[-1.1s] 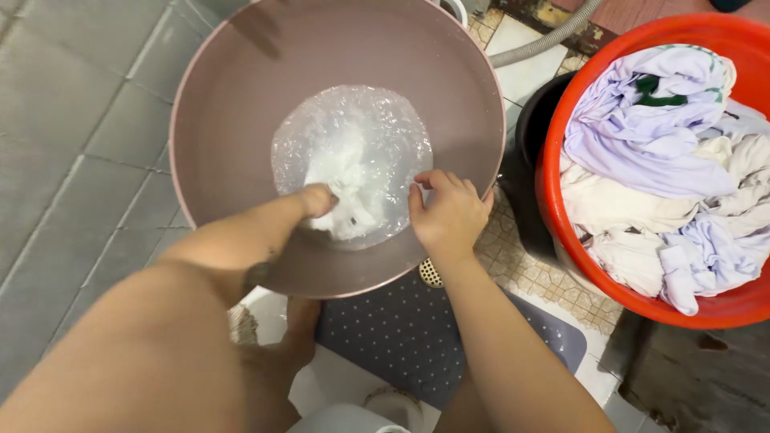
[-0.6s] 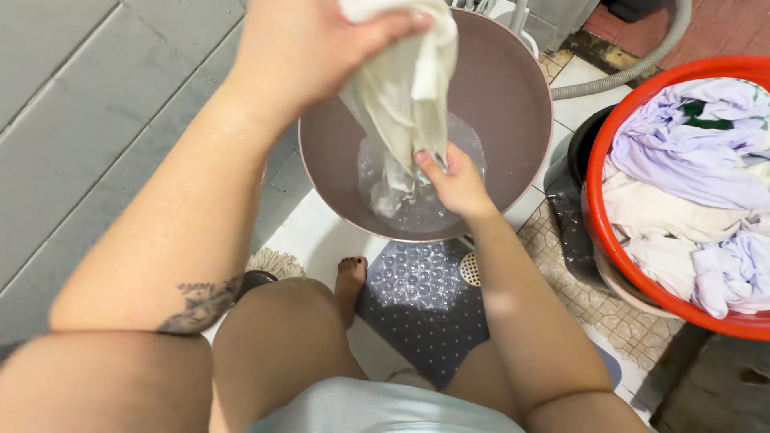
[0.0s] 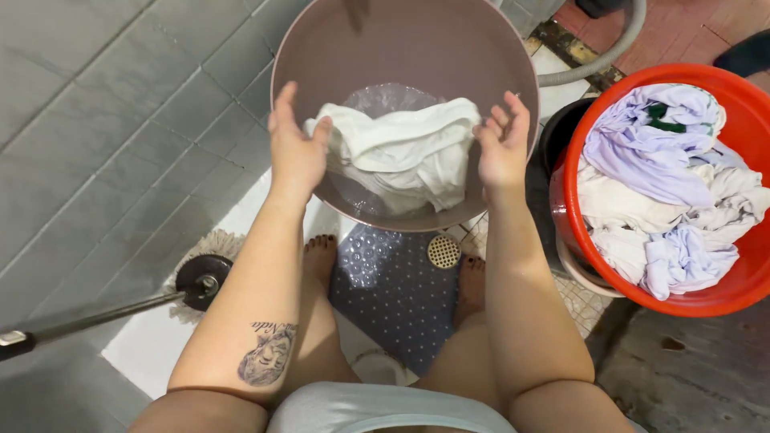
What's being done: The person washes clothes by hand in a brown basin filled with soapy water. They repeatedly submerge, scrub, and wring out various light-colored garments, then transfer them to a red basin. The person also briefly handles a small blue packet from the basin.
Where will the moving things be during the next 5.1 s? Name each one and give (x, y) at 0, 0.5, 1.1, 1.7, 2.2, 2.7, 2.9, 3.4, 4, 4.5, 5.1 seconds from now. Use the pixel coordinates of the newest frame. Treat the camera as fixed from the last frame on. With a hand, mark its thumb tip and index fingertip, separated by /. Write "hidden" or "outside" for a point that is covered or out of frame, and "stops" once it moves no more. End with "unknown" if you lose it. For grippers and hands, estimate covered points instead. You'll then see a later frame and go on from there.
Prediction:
wet white garment: (403, 150) (413, 147) (409, 167) (385, 164) (410, 179) (512, 87) (482, 122) (399, 161) (398, 179) (406, 126) (425, 120)
left hand: (324, 118)/(295, 89) (372, 146)/(373, 135) (367, 152)/(359, 136) (376, 157)/(368, 140) (385, 163)/(377, 137) (415, 143)/(400, 115) (391, 121)/(398, 102) (371, 158)/(349, 120) (367, 157)/(355, 131) (423, 161)/(369, 89) (356, 90)/(359, 76)
right hand: (479, 130)/(501, 98) (409, 190)/(400, 170) (405, 169)/(413, 162) (362, 185)/(364, 175) (402, 133)/(407, 142) outside (572, 53)/(582, 48) (432, 154)/(433, 145) (424, 195)/(427, 193) (409, 82)/(403, 88) (551, 106)/(544, 100)

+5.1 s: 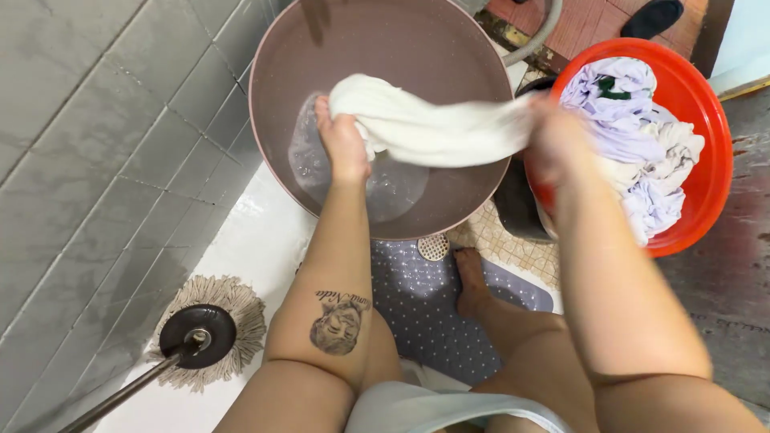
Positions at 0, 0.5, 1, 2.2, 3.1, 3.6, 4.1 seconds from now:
wet white garment: (421, 126) (397, 100) (386, 121) (443, 134) (421, 188) (437, 188) (654, 175)
left hand: (350, 104)/(350, 89) (317, 105)/(350, 77) (334, 93)/(370, 72) (383, 90)/(430, 92) (441, 150)/(435, 169) (455, 148)/(448, 179) (461, 157)/(457, 144)
right hand: (537, 102)/(526, 97) (450, 92)/(457, 73) (437, 178)/(440, 138) (492, 108)/(481, 98) (398, 245)/(392, 239) (416, 253)/(401, 238) (712, 220)/(692, 214)

